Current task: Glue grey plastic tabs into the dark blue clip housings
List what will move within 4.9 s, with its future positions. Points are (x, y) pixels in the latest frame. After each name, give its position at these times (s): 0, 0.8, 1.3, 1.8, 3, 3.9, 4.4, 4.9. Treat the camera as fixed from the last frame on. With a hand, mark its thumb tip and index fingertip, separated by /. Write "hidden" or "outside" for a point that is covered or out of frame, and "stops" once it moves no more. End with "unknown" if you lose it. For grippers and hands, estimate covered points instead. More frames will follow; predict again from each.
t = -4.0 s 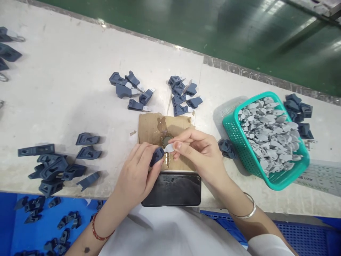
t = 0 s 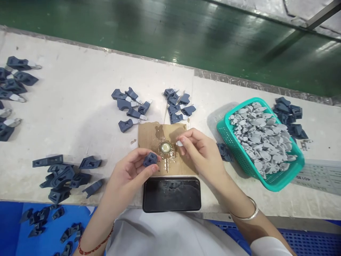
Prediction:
dark blue clip housing: (150, 160) (152, 161) (154, 162) (157, 162) (152, 175) (153, 174) (122, 136) (124, 135)
grey plastic tab: (180, 143) (164, 148) (164, 148) (167, 156) (159, 167) (159, 170) (133, 133) (134, 133)
left hand: (158, 162)/(156, 159) (157, 163)/(162, 156) (155, 163)/(160, 162) (159, 164)/(162, 165) (157, 173)/(158, 182) (159, 173)/(156, 188) (122, 138)/(119, 120) (91, 167)/(88, 157)
right hand: (177, 137)/(177, 145) (163, 146)/(170, 155) (164, 146)/(170, 155) (165, 147)/(170, 157) (157, 160)/(162, 170) (159, 166)/(163, 174) (236, 127)/(232, 121) (231, 131)/(223, 129)

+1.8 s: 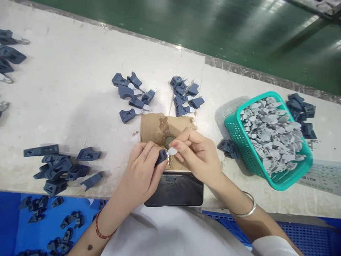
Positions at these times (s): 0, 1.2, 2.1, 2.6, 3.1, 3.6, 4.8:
dark blue clip housing: (161, 156) (155, 170) (157, 168) (123, 126) stops
grey plastic tab: (172, 151) (164, 162) (164, 164) (136, 124) stops
dark blue clip housing: (88, 154) (88, 154) (88, 154) (88, 156) (88, 157) (90, 155) (160, 153)
left hand: (163, 158)/(166, 159) (161, 167)/(162, 177) (163, 168)/(159, 183) (124, 128)/(120, 109) (89, 159)/(85, 147) (95, 154)/(97, 144) (162, 156)/(167, 149)
right hand: (172, 140)/(175, 151) (163, 154)/(168, 165) (165, 161)/(167, 169) (248, 122)/(243, 116) (240, 127)/(231, 124) (242, 128)/(232, 126) (196, 130)/(192, 129)

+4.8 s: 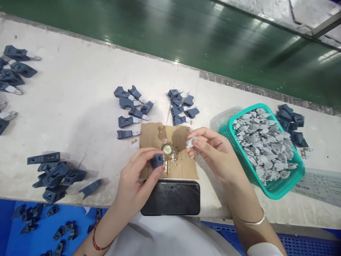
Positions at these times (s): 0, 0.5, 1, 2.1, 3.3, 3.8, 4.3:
dark blue clip housing: (157, 161) (154, 160) (153, 158) (156, 160) (157, 166) (173, 191) (178, 196)
grey plastic tab: (191, 142) (174, 145) (169, 148) (168, 152) (165, 161) (173, 175) (181, 176)
left hand: (159, 164)/(164, 157) (158, 163)/(162, 156) (158, 161)/(162, 154) (161, 163)/(165, 157) (163, 167)/(167, 163) (177, 178)/(185, 190) (173, 173)/(180, 194)
right hand: (190, 140)/(187, 139) (179, 147)/(176, 143) (175, 152)/(169, 149) (175, 151)/(169, 150) (169, 160)/(161, 159) (161, 187)/(158, 164) (156, 198)/(160, 160)

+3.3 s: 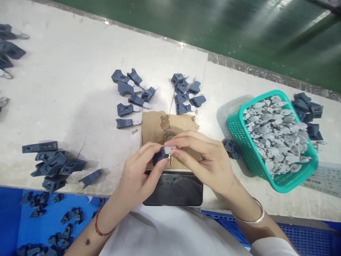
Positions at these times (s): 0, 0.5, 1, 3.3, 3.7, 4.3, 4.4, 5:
dark blue clip housing: (159, 156) (175, 179) (179, 185) (124, 120) stops
grey plastic tab: (169, 150) (175, 161) (182, 162) (135, 114) stops
dark blue clip housing: (40, 147) (40, 147) (40, 147) hidden (97, 150) (147, 152) (145, 153) (144, 156)
grey plastic tab: hidden hidden hidden (247, 121) (276, 119) (177, 140) (175, 140) (169, 142)
left hand: (165, 158)/(169, 154) (182, 169)/(190, 182) (177, 164)/(184, 186) unknown
right hand: (172, 150)/(163, 149) (163, 178)/(160, 154) (158, 190)/(162, 150) (245, 123)/(239, 123) (270, 119)/(271, 116) (181, 139)/(175, 141) (178, 139)/(173, 142) (172, 143)/(170, 147)

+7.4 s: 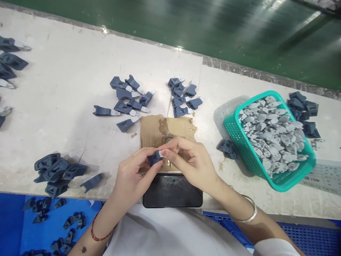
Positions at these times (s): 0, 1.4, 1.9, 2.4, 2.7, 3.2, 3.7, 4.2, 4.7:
dark blue clip housing: (154, 159) (199, 123) (198, 120) stops
grey plastic tab: (161, 153) (206, 116) (199, 112) stops
dark blue clip housing: (92, 182) (92, 182) (88, 179) (123, 170) (140, 161) (149, 159) (154, 158) stops
grey plastic tab: hidden hidden hidden hidden (246, 116) (232, 126) (188, 135) (173, 143) (172, 144)
left hand: (161, 160)/(162, 155) (109, 176)/(110, 157) (96, 180)/(100, 170) (128, 167)/(129, 162) (148, 160)/(145, 156) (152, 159)/(156, 154) (157, 157)/(162, 153) (159, 156)/(165, 152) (161, 158)/(167, 152)
right hand: (160, 151)/(158, 155) (189, 125)/(200, 110) (226, 116)/(224, 104) (245, 127)/(234, 119) (245, 120)/(243, 119) (229, 124)/(225, 118) (184, 133)/(183, 133) (171, 145)/(171, 149) (171, 145)/(171, 149)

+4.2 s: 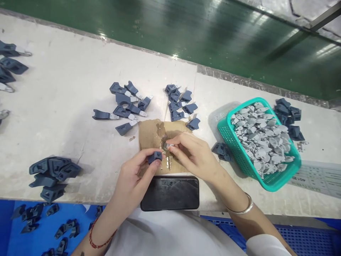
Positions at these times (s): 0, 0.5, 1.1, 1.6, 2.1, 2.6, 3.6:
dark blue clip housing: (155, 158) (153, 158) (160, 161) (159, 161) (155, 165) (167, 178) (197, 124)
grey plastic tab: (170, 146) (169, 146) (171, 152) (165, 155) (164, 158) (173, 164) (206, 116)
left hand: (157, 158)/(162, 155) (158, 160)/(164, 155) (160, 162)/(164, 163) (160, 161)/(163, 163) (160, 166)/(166, 170) (175, 168)/(177, 189) (81, 161)/(69, 144)
right hand: (168, 148)/(168, 152) (168, 148)/(168, 151) (170, 147)/(175, 152) (162, 155)/(169, 158) (164, 159)/(162, 156) (156, 191)/(160, 158) (190, 128)/(204, 104)

